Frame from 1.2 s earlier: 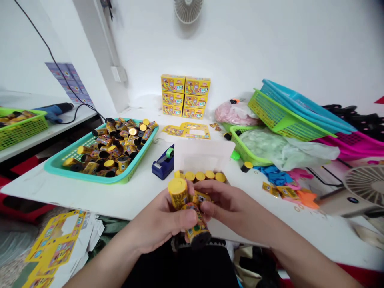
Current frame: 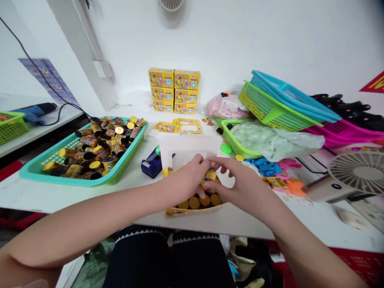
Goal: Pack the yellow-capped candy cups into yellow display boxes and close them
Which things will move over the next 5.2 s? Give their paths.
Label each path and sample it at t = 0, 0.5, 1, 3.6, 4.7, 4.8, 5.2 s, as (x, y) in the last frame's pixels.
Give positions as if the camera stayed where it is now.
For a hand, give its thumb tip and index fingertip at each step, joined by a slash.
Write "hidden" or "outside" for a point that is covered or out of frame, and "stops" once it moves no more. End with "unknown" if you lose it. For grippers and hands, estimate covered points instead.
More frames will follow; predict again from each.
handful of yellow-capped candy cups: (209, 181) (204, 185) (201, 183) (198, 186) hidden hidden hidden
yellow-capped candy cup: hidden hidden hidden hidden (149, 184) (156, 195) (172, 184)
left hand: (207, 190)/(213, 173) (177, 158)/(180, 142) (89, 157)/(85, 136) unknown
right hand: (208, 183)/(207, 162) (200, 189)/(192, 178) (195, 188)/(191, 175) (217, 209)/(210, 207) (165, 209)/(166, 176) (157, 211)/(161, 177) (176, 189)/(173, 169)

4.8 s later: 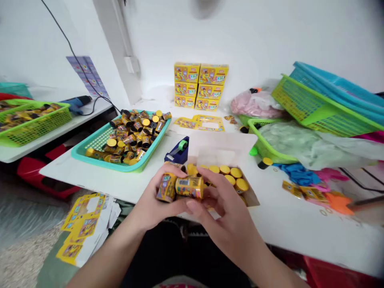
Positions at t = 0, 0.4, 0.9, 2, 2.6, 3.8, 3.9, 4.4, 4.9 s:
handful of yellow-capped candy cups: (178, 186) (167, 180) (153, 181) (155, 188) (178, 201) (166, 195) (167, 194) (197, 204) (192, 193)
yellow-capped candy cup: (190, 187) (207, 178) (207, 193) hidden hidden hidden hidden hidden hidden
left hand: (190, 203)/(180, 177) (176, 191)/(167, 171) (157, 188)/(151, 169) (153, 193)/(156, 172) (186, 215)/(184, 188) (191, 204)/(180, 183) (192, 205)/(179, 180) (210, 215)/(194, 176) (201, 205)/(194, 179)
right hand: (191, 202)/(195, 170) (210, 184)/(210, 164) (223, 192)/(199, 184) (213, 191)/(208, 177) (198, 211)/(196, 189) (230, 190)/(223, 174) (229, 193)/(223, 184) (220, 209)/(222, 190) (252, 193)/(241, 184)

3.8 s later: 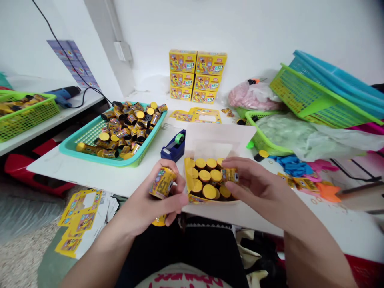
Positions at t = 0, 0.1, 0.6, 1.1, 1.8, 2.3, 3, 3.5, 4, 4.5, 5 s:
yellow display box of candy cups: (212, 178) (212, 178) (212, 178) (212, 178) (212, 178) (218, 178) (221, 170) (218, 167) (216, 173) (218, 166) (221, 165)
handful of yellow-capped candy cups: (163, 190) (164, 189) (195, 199) (190, 188) (237, 212) (252, 187) (249, 181) hidden hidden hidden hidden
left hand: (189, 199)/(177, 177) (190, 199)/(176, 174) (208, 208)/(192, 170) (198, 199)/(192, 173) (242, 236)/(234, 199) (221, 199)/(236, 196) (198, 189)/(195, 154) (196, 184)/(198, 153) unknown
right hand: (228, 183)/(222, 167) (227, 186)/(221, 178) (218, 202)/(220, 183) (250, 185)/(238, 177) (253, 216)/(254, 197) (258, 191)/(255, 189) (243, 193)/(254, 161) (240, 193)/(243, 172) (238, 203)/(237, 183) (234, 187)/(236, 175) (243, 183)/(242, 171)

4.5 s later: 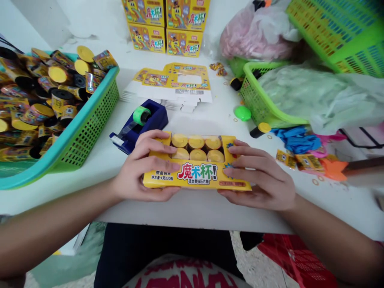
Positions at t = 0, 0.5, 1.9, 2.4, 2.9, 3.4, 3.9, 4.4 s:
left hand: (176, 187)/(178, 172) (181, 184)/(181, 171) (164, 189)/(173, 171) (135, 145)/(118, 132) (138, 145)/(121, 136) (120, 131)/(119, 142) (117, 143)/(119, 150) (105, 156)/(109, 164)
right hand: (223, 189)/(226, 175) (237, 186)/(239, 176) (222, 186)/(224, 189) unknown

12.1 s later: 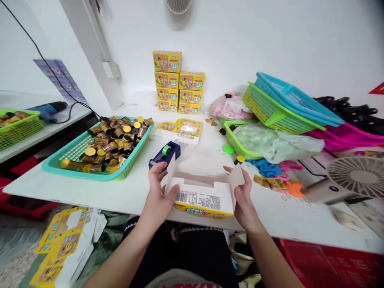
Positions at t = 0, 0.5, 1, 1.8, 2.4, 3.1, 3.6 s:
left hand: (177, 183)/(164, 164) (205, 208)/(197, 179) (205, 209)/(197, 188) (201, 212)/(197, 184) (195, 211)/(194, 200) (195, 212)/(194, 204) unknown
right hand: (237, 187)/(238, 167) (220, 204)/(211, 177) (211, 212)/(206, 185) (217, 155)/(210, 157) (207, 186)/(192, 173) (204, 203)/(187, 179) unknown

